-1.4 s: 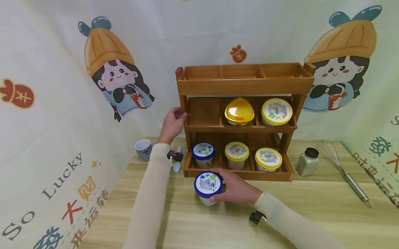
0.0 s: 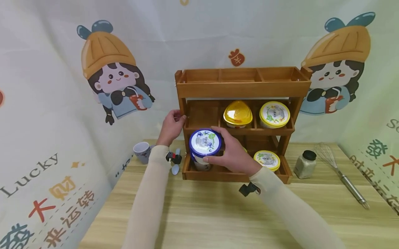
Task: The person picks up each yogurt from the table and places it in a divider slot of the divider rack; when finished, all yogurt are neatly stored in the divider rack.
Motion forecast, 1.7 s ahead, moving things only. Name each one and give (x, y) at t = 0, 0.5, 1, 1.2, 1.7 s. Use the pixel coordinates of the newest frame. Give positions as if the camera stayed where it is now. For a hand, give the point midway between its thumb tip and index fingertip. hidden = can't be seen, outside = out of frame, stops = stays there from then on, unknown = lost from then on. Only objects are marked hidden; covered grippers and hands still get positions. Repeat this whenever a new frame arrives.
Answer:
yogurt cup with blue lid: (205, 146) (201, 121) (196, 110) (195, 111) (200, 115)
right hand: (202, 141) (200, 120) (194, 110) (193, 112) (198, 115)

